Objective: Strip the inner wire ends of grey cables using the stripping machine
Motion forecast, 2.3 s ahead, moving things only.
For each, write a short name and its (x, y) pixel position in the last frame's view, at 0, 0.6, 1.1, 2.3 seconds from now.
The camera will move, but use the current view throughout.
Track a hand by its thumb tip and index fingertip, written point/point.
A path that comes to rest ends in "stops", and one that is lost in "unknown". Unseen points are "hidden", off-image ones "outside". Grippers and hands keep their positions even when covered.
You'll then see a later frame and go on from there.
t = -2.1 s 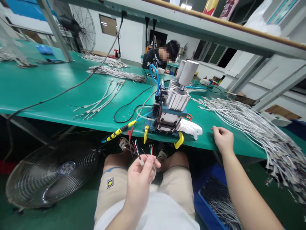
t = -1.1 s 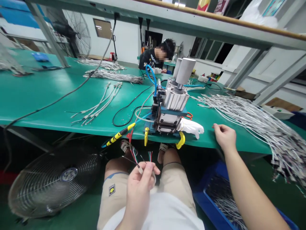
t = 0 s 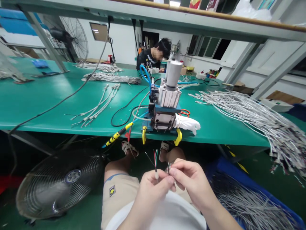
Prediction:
left hand: (174, 176)/(172, 189) (172, 176)/(171, 186) (172, 175)/(171, 184) (172, 173)/(170, 181)

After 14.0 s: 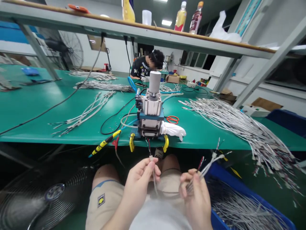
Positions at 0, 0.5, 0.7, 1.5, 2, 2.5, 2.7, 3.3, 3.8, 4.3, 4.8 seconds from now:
small bunch of grey cables: (197, 178) (206, 179) (203, 178) (192, 175) (189, 175) (189, 177) (185, 175) (187, 173) (181, 170) (186, 174) (182, 175)
left hand: (155, 160)/(158, 161) (130, 169)/(134, 156) (151, 171)/(155, 163) (165, 186)/(170, 185) (165, 185)/(168, 187) (163, 182)/(167, 186) (164, 182)/(168, 186) (164, 182)/(164, 186) (162, 183)/(166, 189) (163, 181)/(162, 186) (162, 182)/(162, 190)
right hand: (195, 174)/(189, 172) (190, 168)/(186, 163) (185, 168)/(179, 167) (171, 176)/(171, 175) (170, 175)/(171, 178) (169, 172)/(168, 178) (170, 172)/(166, 172) (169, 168)/(171, 173) (168, 167)/(166, 171) (167, 171)/(168, 173) (164, 175)/(165, 177)

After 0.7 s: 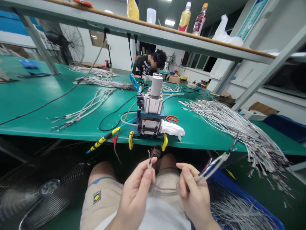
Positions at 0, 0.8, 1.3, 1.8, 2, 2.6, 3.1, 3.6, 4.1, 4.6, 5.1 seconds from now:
small bunch of grey cables: (201, 177) (190, 173) (187, 174) (187, 175) (183, 173) (185, 172) (179, 168) (184, 172) (180, 173) (180, 173) (184, 177)
left hand: (150, 168)/(154, 160) (164, 183)/(168, 183) (163, 182)/(166, 185) (162, 180)/(165, 183) (163, 179)/(166, 184) (162, 180)/(162, 184) (160, 181)/(164, 187) (161, 179)/(160, 183) (160, 180)/(161, 187) (157, 179)/(158, 187) (160, 183)/(161, 186)
right hand: (183, 167)/(178, 166) (170, 174)/(170, 173) (169, 173)/(169, 176) (168, 170)/(166, 176) (169, 170)/(165, 170) (168, 166)/(169, 172) (167, 165)/(165, 169) (166, 169)/(166, 171) (163, 172)/(164, 175) (164, 171)/(165, 175) (161, 174)/(162, 178)

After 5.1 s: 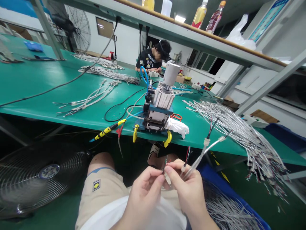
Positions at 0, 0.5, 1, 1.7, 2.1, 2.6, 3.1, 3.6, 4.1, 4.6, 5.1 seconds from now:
small bunch of grey cables: (189, 172) (183, 168) (188, 168) (183, 165) (181, 169) (174, 168) (175, 165) (182, 167) (188, 172) (185, 173) (185, 172)
left hand: (165, 175)/(164, 179) (162, 173)/(162, 179) (160, 171)/(161, 179) (162, 172)/(162, 178) (160, 171)/(161, 180) (153, 170)/(152, 181) (158, 178)/(158, 179) (163, 177)/(164, 183) (160, 175)/(158, 180) (160, 180)/(160, 177) (161, 175)/(161, 183)
right hand: (167, 167)/(167, 170) (168, 165)/(167, 168) (166, 166)/(166, 171) (167, 159)/(167, 166) (161, 168)/(162, 170) (154, 170)/(157, 171) (158, 165)/(158, 169) (164, 166)/(164, 172) (170, 167)/(170, 179) (167, 170)/(168, 182) (166, 167)/(167, 175)

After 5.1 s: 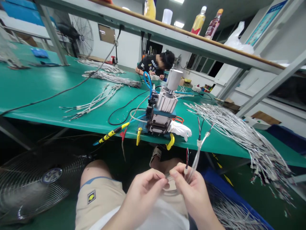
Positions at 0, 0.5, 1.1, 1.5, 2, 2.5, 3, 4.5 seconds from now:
small bunch of grey cables: (190, 174) (193, 175) (198, 175) (198, 175) (199, 175) (196, 175) (194, 175) (201, 171)
left hand: (167, 177)/(167, 185) (170, 174)/(170, 182) (173, 175)/(171, 183) (173, 175)/(170, 184) (168, 176)/(168, 182) (175, 182)/(173, 184) (173, 182)/(172, 192) (175, 187)/(174, 199)
right hand: (171, 169)/(172, 178) (173, 173)/(173, 172) (175, 172)/(177, 183) (172, 173)/(172, 178) (177, 175)/(180, 182) (175, 175)/(178, 180) (174, 173)/(175, 181) (178, 179)/(178, 187)

